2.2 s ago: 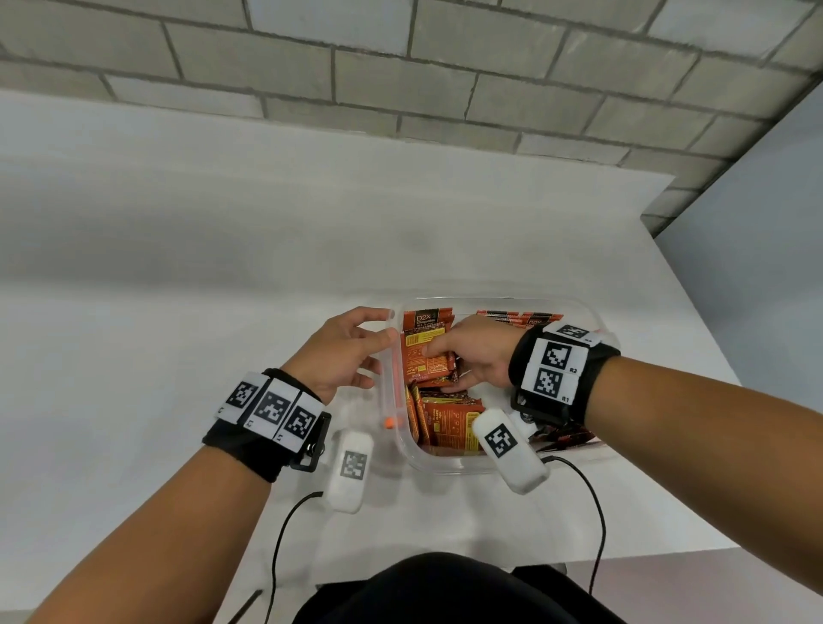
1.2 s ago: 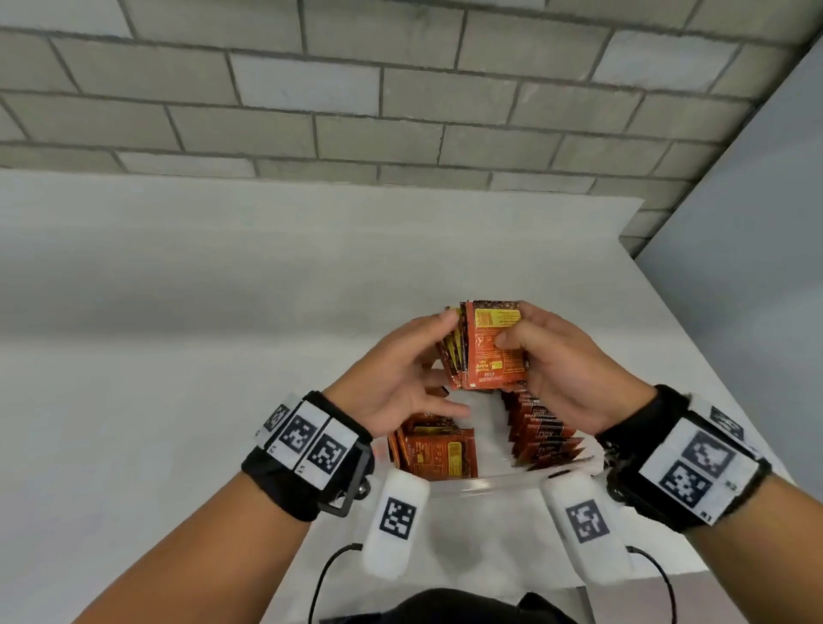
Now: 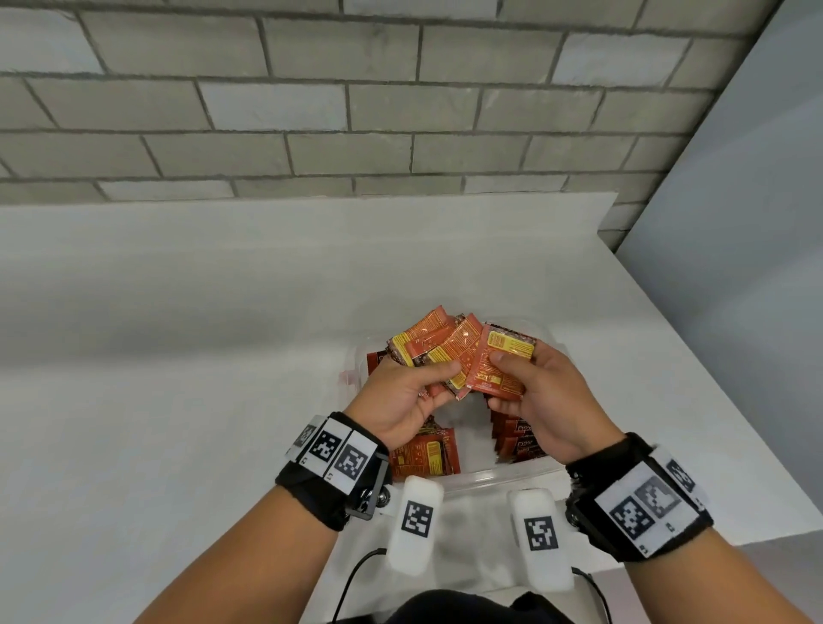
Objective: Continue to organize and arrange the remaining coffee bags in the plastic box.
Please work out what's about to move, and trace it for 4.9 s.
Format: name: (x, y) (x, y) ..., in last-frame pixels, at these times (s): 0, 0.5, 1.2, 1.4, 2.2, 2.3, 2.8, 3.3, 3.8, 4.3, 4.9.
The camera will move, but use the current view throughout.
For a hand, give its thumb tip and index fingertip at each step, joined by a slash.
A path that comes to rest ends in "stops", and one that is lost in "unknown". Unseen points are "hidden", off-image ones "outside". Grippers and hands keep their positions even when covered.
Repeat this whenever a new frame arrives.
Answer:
stack of orange coffee sachets: (463, 352) (470, 348) (456, 341) (466, 342) (477, 343) (472, 341) (475, 340) (486, 339) (467, 358) stops
left hand: (460, 367)/(463, 344) (443, 341)/(453, 327) (451, 353)/(452, 332) (441, 327)/(450, 317) (438, 332)/(461, 321) (452, 344)/(463, 324) (426, 323)/(447, 314) (459, 314)/(481, 317) (474, 355)/(479, 353) (463, 319)/(490, 327) (488, 354)/(488, 336)
right hand: (491, 351)/(488, 339) (497, 340)/(489, 328) (483, 345)/(472, 331) (490, 340)/(481, 325) (500, 339)/(489, 324) (500, 339)/(488, 325) (498, 337)/(490, 316) (494, 332)/(480, 307) (444, 407)/(454, 278) (445, 407)/(430, 290) (443, 406)/(443, 305)

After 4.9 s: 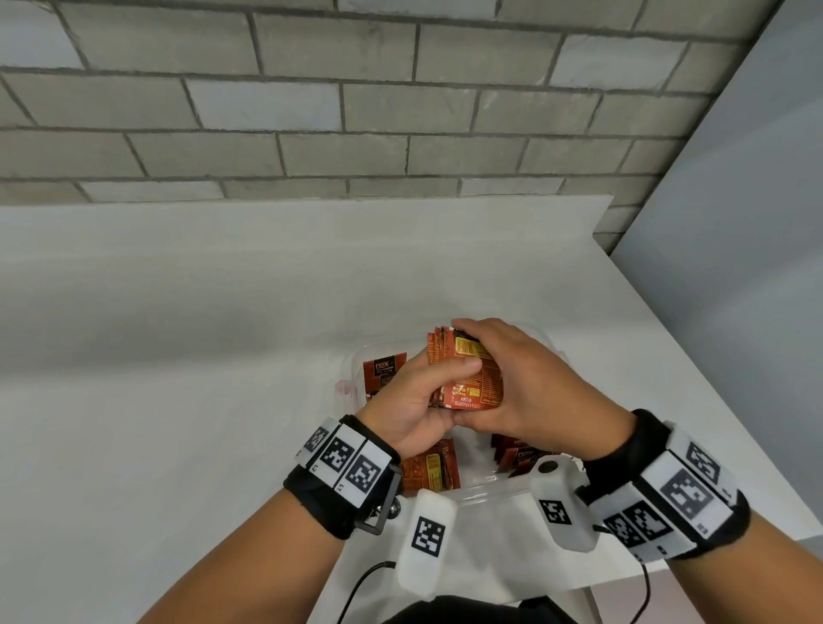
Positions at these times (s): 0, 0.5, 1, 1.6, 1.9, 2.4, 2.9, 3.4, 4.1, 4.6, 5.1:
stack of orange coffee sachets: (464, 369) (462, 372) (467, 380) (424, 354) (411, 341) (363, 332) (361, 340) (371, 344) (390, 352) (399, 353) (397, 335)
orange and black coffee sachet: hidden hidden (472, 387) (458, 353) (442, 360) (455, 357) (451, 376) (450, 380) (452, 387) stops
orange and black coffee sachet: hidden hidden hidden hidden hidden hidden hidden hidden (397, 352) (450, 312) (443, 348)
left hand: (492, 367)/(490, 348) (472, 353)/(490, 350) (478, 368)/(492, 353) (439, 320)/(458, 320) (442, 345)/(447, 326) (394, 313)/(388, 309) (386, 322)/(386, 321) (393, 328)/(396, 328) (410, 342)/(414, 329) (418, 317)/(434, 329) (434, 339)/(437, 318)
right hand: (444, 421)/(444, 315) (444, 421)/(439, 330) (472, 348)/(459, 339) (474, 355)/(486, 353) (457, 359)/(450, 333) (475, 349)/(474, 339) (472, 389)/(473, 377) (467, 386)/(474, 373) (437, 328)/(448, 326) (468, 317)/(475, 313) (451, 369)/(458, 344)

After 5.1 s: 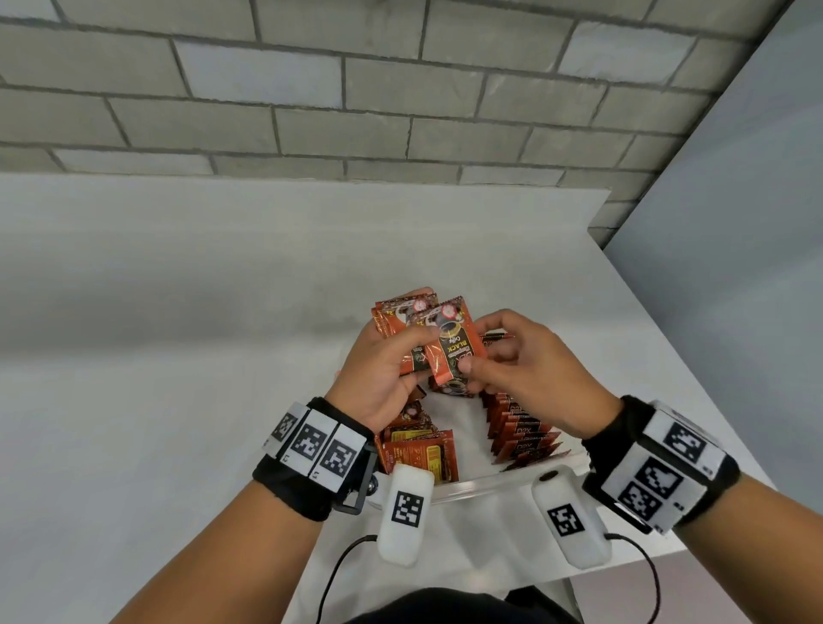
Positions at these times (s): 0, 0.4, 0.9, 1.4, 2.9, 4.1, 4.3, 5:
stack of orange coffee sachets: (403, 325) (395, 326) (371, 334) (372, 334) (427, 333) (356, 345) (354, 345) (366, 346)
orange and black coffee sachet: (450, 340) (446, 335) (460, 376) (454, 377) (460, 386) hidden hidden hidden
orange and black coffee sachet: hidden hidden (379, 337) (379, 338) (477, 332) (460, 378) stops
left hand: (441, 330)/(444, 309) (433, 340)/(436, 310) (396, 314)/(394, 313) (394, 314)/(395, 313) (462, 333)/(466, 311) (379, 327)/(382, 323) (376, 327)/(379, 323) (387, 329)/(391, 322)
right hand: (458, 361)/(464, 336) (468, 344)/(463, 324) (472, 373)/(476, 373) (469, 375)/(477, 374) (490, 356)/(485, 336) (470, 373)/(462, 370) stops

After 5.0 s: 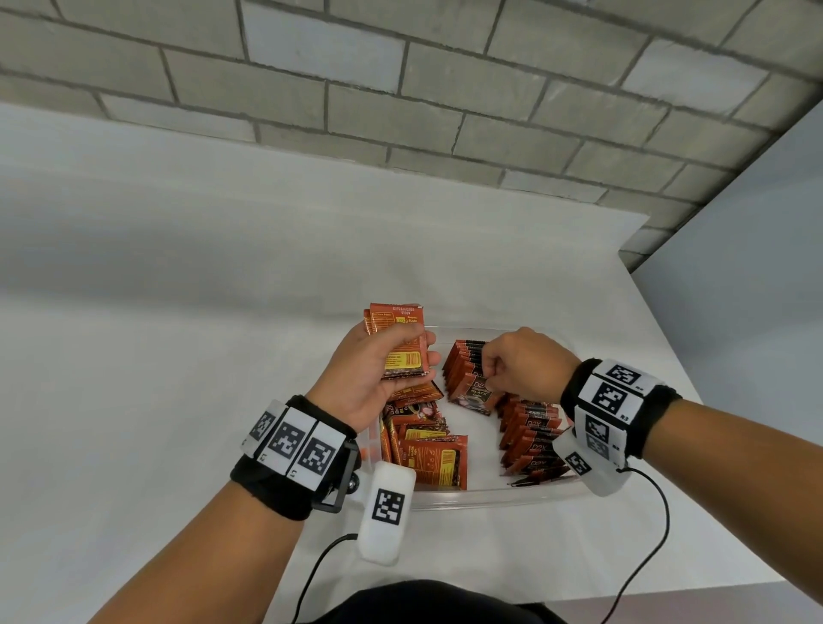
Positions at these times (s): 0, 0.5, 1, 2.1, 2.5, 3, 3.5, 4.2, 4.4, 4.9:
stack of orange coffee sachets: (399, 340) (406, 345) (455, 367) (432, 345) (405, 349) (396, 358) (400, 358) (399, 359) (398, 359) (438, 374)
orange and black coffee sachet: (477, 389) (476, 391) hidden (486, 406) hidden hidden hidden hidden hidden hidden
orange and black coffee sachet: hidden (409, 347) (469, 372) (486, 358) (497, 371) (475, 393) (476, 393) (478, 391) (477, 391) (494, 401)
orange and black coffee sachet: hidden hidden hidden hidden hidden hidden hidden hidden (400, 360) (449, 377)
left hand: (423, 325)/(427, 319) (419, 328)/(430, 328) (483, 355)/(485, 341) (468, 359)/(475, 319) (426, 324)/(429, 317) (414, 335)/(422, 333) (416, 336)/(423, 334) (416, 338)/(422, 335) (412, 338)/(422, 336) (461, 366)/(465, 346)
right hand: (488, 382)/(488, 381) (488, 373)/(496, 369) (487, 355)/(486, 338) (502, 356)/(497, 326) (517, 368)/(522, 363) (484, 392)/(495, 387) (492, 404)/(497, 390) (486, 397)/(497, 378) (486, 395)/(499, 375) (461, 354)/(460, 333)

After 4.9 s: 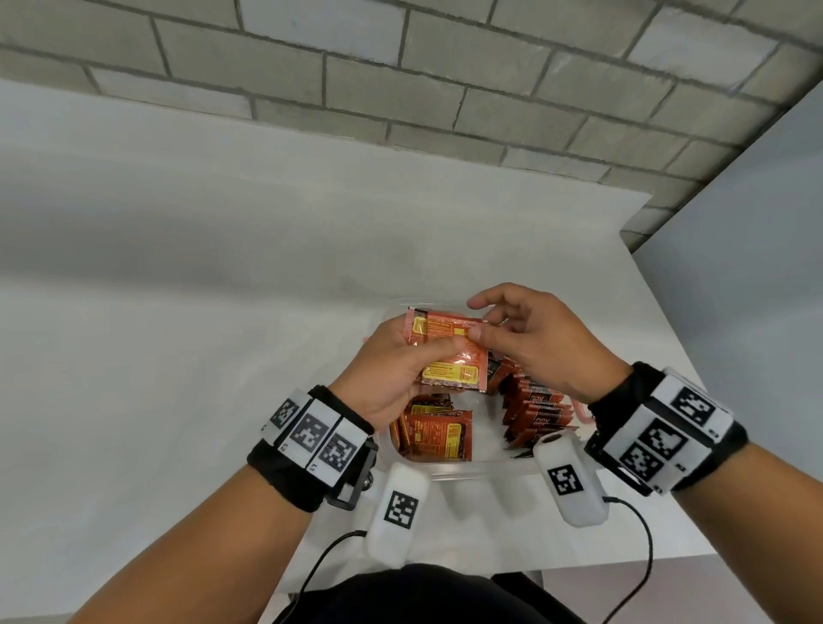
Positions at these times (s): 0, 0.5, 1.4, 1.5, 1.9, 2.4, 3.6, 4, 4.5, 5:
stack of orange coffee sachets: (442, 349) (425, 327) (430, 342) (431, 341) (429, 340) (396, 332) (394, 332) hidden hidden hidden
orange and black coffee sachet: (454, 352) (469, 351) (488, 347) (488, 342) (501, 336) (484, 372) (484, 374) (495, 377) stops
orange and black coffee sachet: hidden hidden hidden hidden hidden (395, 332) (393, 332) (466, 338) (535, 319) (536, 325)
left hand: (467, 340)/(470, 322) (459, 331)/(458, 300) (469, 359)/(464, 324) (473, 360)/(466, 329) (475, 347)/(461, 330) (417, 313)/(417, 309) (405, 317)/(409, 308) (473, 327)/(471, 318) (484, 274)/(506, 318) (526, 323)/(534, 310)
right hand: (466, 329)/(464, 309) (489, 380)/(490, 366) (504, 323)/(497, 315) (505, 320)/(495, 311) (516, 318)/(520, 315) (504, 370)/(501, 366) (501, 368)/(499, 354) (483, 325)/(481, 315) (548, 310)/(550, 305) (545, 305)/(536, 280)

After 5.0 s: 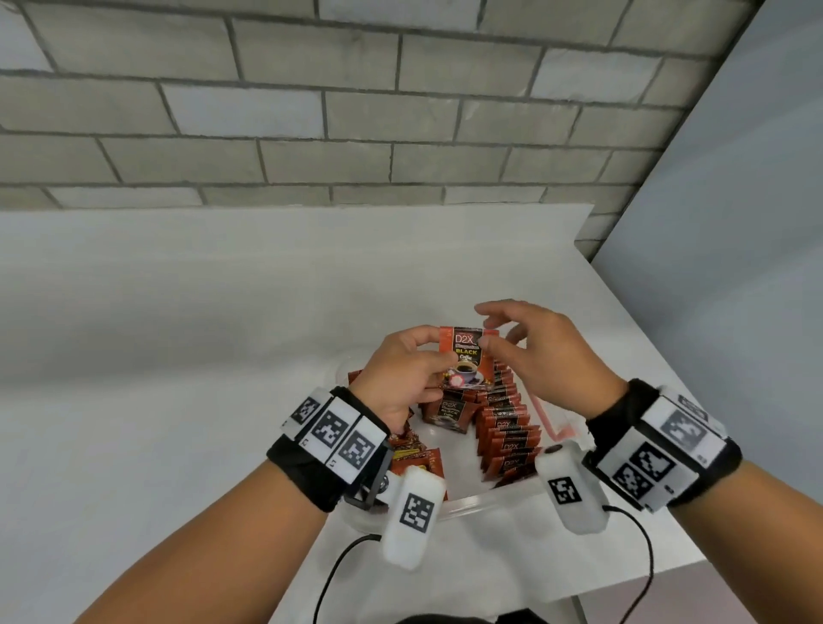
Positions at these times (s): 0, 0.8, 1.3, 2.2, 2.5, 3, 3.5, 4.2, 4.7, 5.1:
orange and black coffee sachet: (467, 358) (452, 404) (448, 410) (448, 415) (448, 415) hidden hidden hidden hidden hidden
bunch of orange coffee sachets: (419, 461) (419, 461) (419, 461) (419, 461) (419, 461) (419, 461) (408, 480) (430, 429) (453, 362) (445, 377)
left hand: (464, 355)/(468, 342) (426, 345)/(429, 370) (431, 352)/(438, 369) (398, 335)/(404, 346) (304, 348)/(311, 350) (341, 396)/(334, 374) (340, 393)/(334, 372) (337, 390)/(329, 374) (387, 324)/(392, 316) (460, 367)/(484, 358)
right hand: (479, 335)/(468, 313) (468, 402)/(472, 403) (465, 399)/(471, 401) (464, 373)/(469, 373) (448, 401)/(450, 399) (413, 491)/(403, 451) (410, 499)/(395, 463) (421, 443)/(422, 431) (444, 366)/(427, 346) (433, 374)/(429, 345)

